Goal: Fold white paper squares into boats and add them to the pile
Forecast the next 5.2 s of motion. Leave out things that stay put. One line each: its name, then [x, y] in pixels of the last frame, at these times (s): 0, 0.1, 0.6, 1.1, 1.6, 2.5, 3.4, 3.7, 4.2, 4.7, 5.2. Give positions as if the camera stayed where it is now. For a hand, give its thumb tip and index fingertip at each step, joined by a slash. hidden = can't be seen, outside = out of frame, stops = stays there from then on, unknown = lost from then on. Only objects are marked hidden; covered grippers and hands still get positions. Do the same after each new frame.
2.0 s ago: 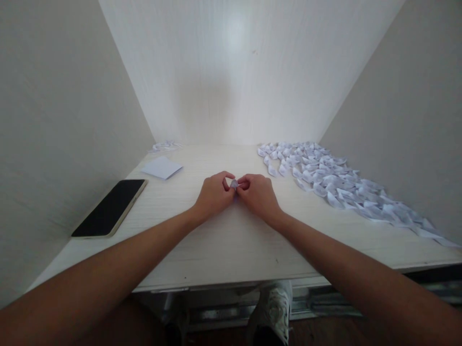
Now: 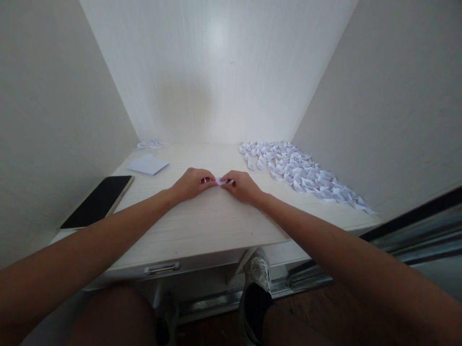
small white folded paper boat: [219, 182] [219, 182] [222, 179] [224, 178] [221, 180] [221, 181] [223, 181] [222, 178] [222, 178] [268, 177] [269, 177]
left hand: [217, 183]/[215, 183] [218, 185]/[216, 183] [218, 181]/[220, 184] [221, 180]/[223, 182] [224, 183]/[220, 178] [224, 185]/[225, 180] [225, 184]/[224, 183] [220, 181]/[219, 178] [217, 181]/[217, 173] [214, 182]/[215, 179] [215, 182]/[216, 182]
right hand: [223, 186]/[221, 183] [223, 184]/[221, 184] [227, 180]/[223, 180] [225, 179]/[225, 181] [230, 179]/[224, 182] [226, 182]/[224, 182] [226, 181]/[223, 184] [227, 178]/[225, 180] [228, 179]/[226, 181] [271, 180]/[270, 185] [272, 179]/[271, 176]

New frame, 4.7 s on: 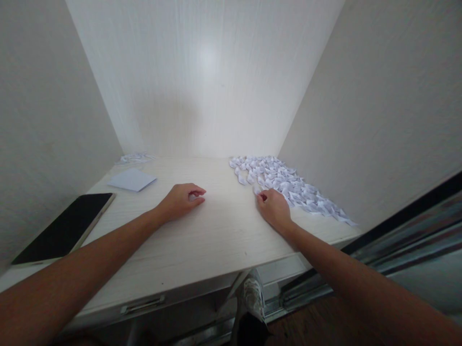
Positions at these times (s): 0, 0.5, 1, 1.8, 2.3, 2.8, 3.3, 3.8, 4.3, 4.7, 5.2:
white paper square: [132, 180] [132, 180] [132, 180] [132, 180] [132, 180] [128, 178] [129, 179] [165, 151] [204, 184] [204, 179] [205, 186]
left hand: [203, 197]/[205, 195] [205, 198]/[206, 198] [217, 213]/[221, 195] [215, 218]/[221, 204] [216, 218]/[221, 203] [214, 215]/[221, 203] [210, 216]/[221, 203] [212, 205]/[216, 197] [204, 192]/[204, 173] [206, 183]/[203, 182] [208, 186]/[205, 177]
right hand: [260, 195]/[259, 199] [261, 193]/[260, 190] [158, 185]/[166, 176] [120, 189]/[139, 183] unknown

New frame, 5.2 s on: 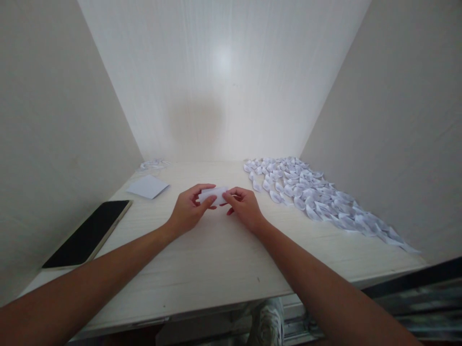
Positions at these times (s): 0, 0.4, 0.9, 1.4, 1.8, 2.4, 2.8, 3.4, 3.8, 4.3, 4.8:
white paper square: [214, 196] [215, 195] [216, 198] [215, 203] [215, 208] [217, 206] stops
left hand: [217, 197]/[215, 186] [219, 197]/[214, 186] [218, 198]/[214, 191] [217, 200]/[219, 189] [218, 202]/[218, 193] stops

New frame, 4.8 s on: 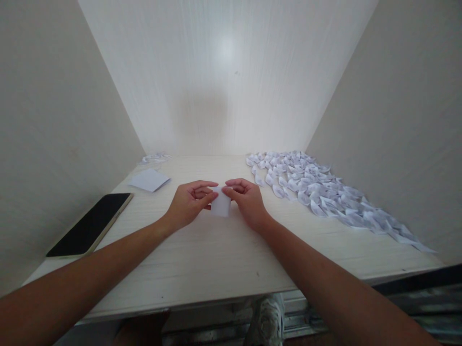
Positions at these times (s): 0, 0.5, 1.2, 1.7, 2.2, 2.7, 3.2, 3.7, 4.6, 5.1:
white paper square: [220, 202] [219, 198] [217, 196] [213, 197] [212, 190] [208, 186] [214, 202] [218, 205] [218, 185] [217, 184]
left hand: [220, 193]/[218, 186] [218, 192]/[216, 185] [216, 193]/[216, 187] [215, 194]/[215, 196] [204, 182]/[206, 185] [198, 174]/[198, 179] [217, 193]/[215, 188] [219, 198]/[217, 190] [213, 195]/[214, 187] [213, 195]/[212, 193]
right hand: [222, 188]/[226, 185] [224, 186]/[225, 181] [220, 189]/[219, 177] [216, 193]/[214, 175] [220, 191]/[216, 187] [224, 188]/[223, 183] [220, 194]/[223, 198] [222, 191]/[225, 184] [223, 193]/[220, 187] [218, 191]/[218, 194]

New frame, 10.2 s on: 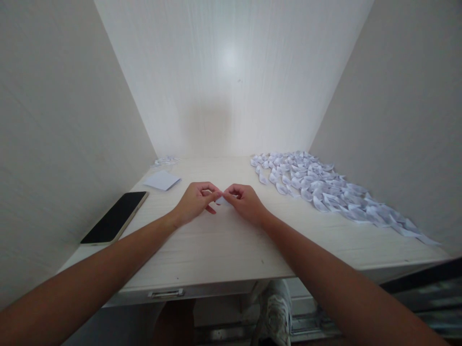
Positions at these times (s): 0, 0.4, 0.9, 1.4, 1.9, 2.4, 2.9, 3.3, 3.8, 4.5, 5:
white paper square: [222, 196] [226, 194] [229, 192] [229, 192] [227, 192] [229, 190] [231, 189] [232, 193] [230, 197] stops
left hand: [226, 192]/[221, 195] [229, 194]/[225, 200] [229, 193]/[224, 199] [229, 190]/[223, 198] [234, 192]/[227, 202] [235, 195]/[231, 204] [234, 192]/[232, 204] [228, 187]/[225, 202] [223, 187]/[220, 204] [226, 190]/[225, 182] [226, 189]/[225, 183]
right hand: [225, 192]/[225, 198] [229, 188]/[230, 194] stops

